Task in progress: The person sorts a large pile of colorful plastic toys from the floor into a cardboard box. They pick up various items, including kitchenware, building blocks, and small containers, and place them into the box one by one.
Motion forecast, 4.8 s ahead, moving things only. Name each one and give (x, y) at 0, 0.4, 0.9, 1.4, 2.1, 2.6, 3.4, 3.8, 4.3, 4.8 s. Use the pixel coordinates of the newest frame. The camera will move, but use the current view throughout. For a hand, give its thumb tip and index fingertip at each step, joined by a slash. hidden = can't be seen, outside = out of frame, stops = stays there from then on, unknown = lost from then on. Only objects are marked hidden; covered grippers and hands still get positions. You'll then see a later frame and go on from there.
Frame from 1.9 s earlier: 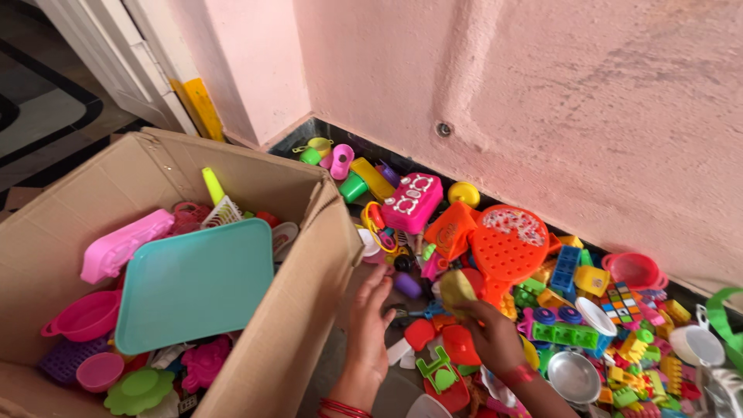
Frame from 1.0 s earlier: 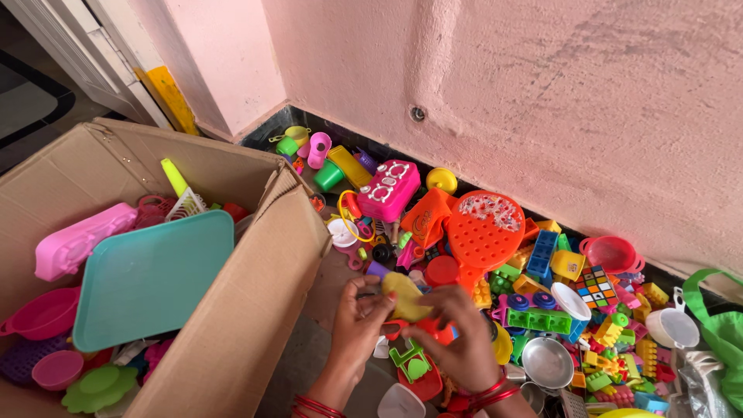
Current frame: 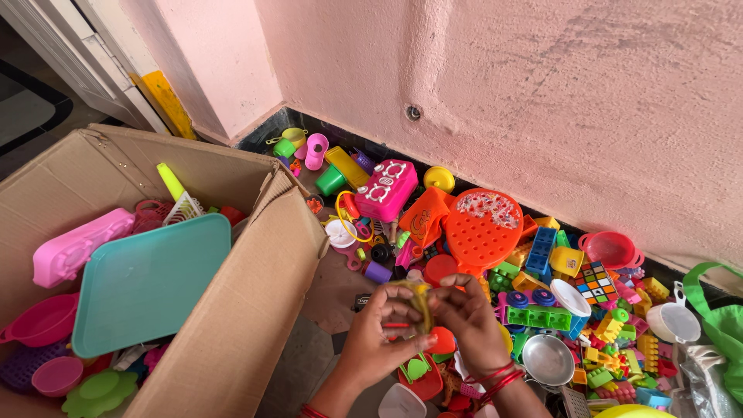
yellow cloth pouch with face: (420, 307) (414, 305) (417, 332) (388, 318) (118, 305) stops
red square lid: (441, 340) (441, 340) (441, 340) (441, 340) (423, 321) (432, 301) (412, 273) (393, 258) (190, 238) (130, 266)
red square lid: (424, 381) (424, 381) (424, 381) (424, 381) (424, 381) (424, 381) (424, 381) (424, 381) (424, 381) (420, 357)
green toy chair: (414, 366) (414, 366) (414, 366) (414, 366) (414, 366) (414, 366) (414, 366) (414, 366) (414, 366) (405, 328)
blue toy frame: (407, 296) (407, 296) (407, 296) (407, 296) (407, 296) (391, 284) (386, 287) (380, 290) stops
left hand: (428, 334)/(411, 297) (404, 317)/(401, 309) (406, 310)/(403, 282) (373, 281)/(374, 279) (372, 279)/(360, 253) (393, 304)/(385, 282) (389, 302)/(395, 290) (370, 299)/(384, 280) (318, 267)/(309, 240) (390, 310)/(392, 288)
right hand: (437, 305)/(443, 285) (432, 309)/(433, 286) (427, 310)/(416, 306) (424, 311)/(426, 303) (419, 344)/(413, 309) (422, 327)/(440, 271) (438, 297)/(432, 267) (432, 301)/(425, 284) (418, 344)/(415, 327) (410, 350)/(406, 309)

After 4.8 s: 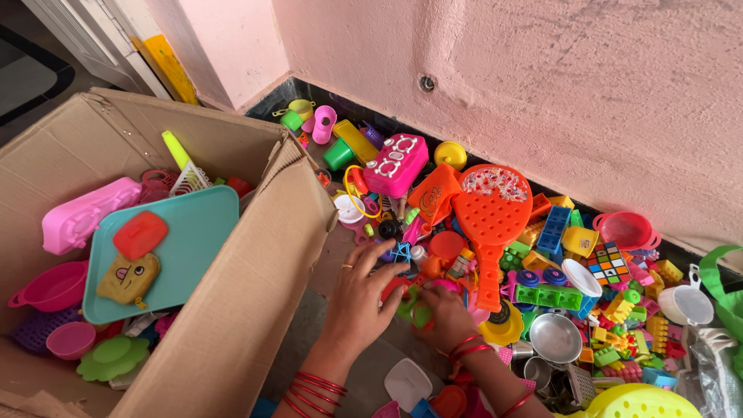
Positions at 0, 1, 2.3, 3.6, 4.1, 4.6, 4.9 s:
red square lid: (433, 334) (425, 292) (410, 287) (409, 253) (178, 247) (165, 249) (165, 249)
green toy chair: (414, 308) (401, 260) (419, 263) (364, 236) (118, 210) (168, 198) (173, 217)
left hand: (401, 289)/(404, 267) (401, 272)/(389, 243) (414, 287)/(409, 278) (374, 252)/(353, 232) (279, 227)/(196, 190) (292, 227)/(195, 204) (280, 227)/(186, 202)
right hand: (417, 329)/(414, 289) (446, 269)/(428, 274) (444, 260)/(436, 276) (427, 256)/(421, 234) (297, 204)/(301, 177) (393, 259)/(394, 251) (425, 258)/(429, 250)

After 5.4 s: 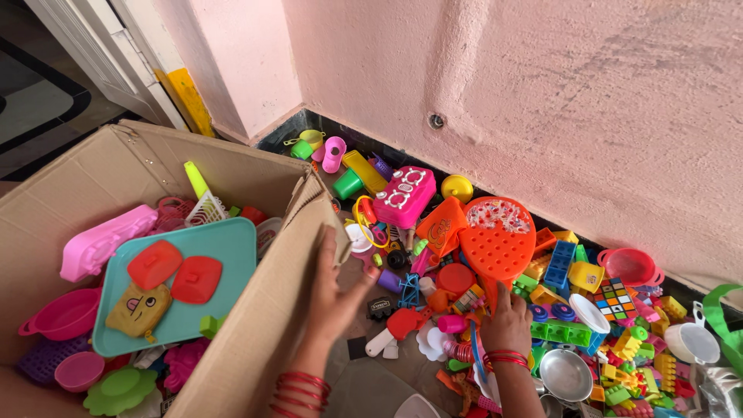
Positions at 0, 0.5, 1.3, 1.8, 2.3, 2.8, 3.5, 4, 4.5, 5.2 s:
orange toy racket: (498, 239) (496, 241) (370, 179) (273, 159) (318, 186) (395, 226) (304, 136) (363, 145) (314, 142) (312, 153)
pink toy stove: (404, 196) (404, 196) (404, 196) (404, 196) (404, 196) (450, 194) (444, 203) stops
pink toy scoop: (333, 153) (333, 153) (333, 153) (333, 153) (333, 153) (357, 194) (376, 189) stops
yellow toy strainer: (311, 138) (311, 138) (311, 138) (311, 138) (311, 138) (311, 138) (311, 138) (311, 138) (317, 150) (326, 169)
small light green cup: (301, 150) (301, 150) (301, 150) (301, 150) (301, 150) (301, 150) (338, 176) (369, 198) (383, 211) (383, 211)
green plastic tumbler: (347, 183) (347, 183) (347, 183) (347, 183) (351, 190) (375, 207) (400, 224) stops
long yellow case: (365, 172) (365, 172) (365, 172) (365, 172) (365, 172) (380, 171) (387, 171) stops
orange cloth flag: (442, 225) (442, 225) (442, 225) (442, 225) (442, 225) (480, 226) (484, 238) stops
left hand: (373, 270)/(329, 224) (347, 253)/(342, 231) (380, 246)/(359, 237) (301, 201)/(275, 190) (313, 200)/(303, 217) (376, 283)/(369, 248) (306, 162)/(295, 150) (330, 153)/(324, 151) (304, 162)/(300, 157) (304, 172)/(300, 168)
right hand: (484, 316)/(502, 280) (492, 315)/(519, 289) (382, 272)/(389, 246) (427, 289)/(437, 257) (426, 288)/(434, 256) (432, 303)/(444, 267) (437, 332)/(449, 282) (431, 324)/(444, 279) (431, 326)/(444, 278) (429, 320)/(443, 276)

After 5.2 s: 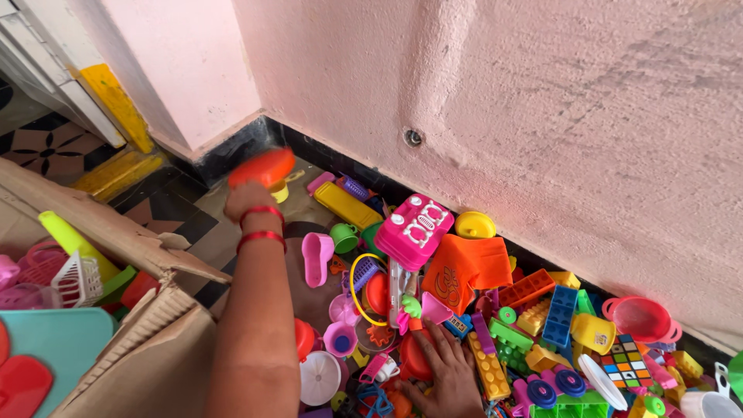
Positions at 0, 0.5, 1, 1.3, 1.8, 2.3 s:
orange toy racket: (262, 170) (341, 204) (357, 265) (412, 290) (573, 269) (571, 293)
yellow toy strainer: (280, 189) (312, 234) (379, 329) stops
long yellow case: (347, 206) (375, 225) (406, 269) stops
left hand: (254, 191)/(250, 186) (336, 253)/(332, 237) (356, 349)/(339, 308) (405, 409)/(397, 367) (399, 386)/(384, 354) (391, 388)/(371, 351)
right hand: (397, 384)/(416, 327) (404, 387)/(422, 331) (430, 417)/(443, 364) (468, 415)/(453, 388) (609, 386)/(618, 355) (608, 388)/(632, 363)

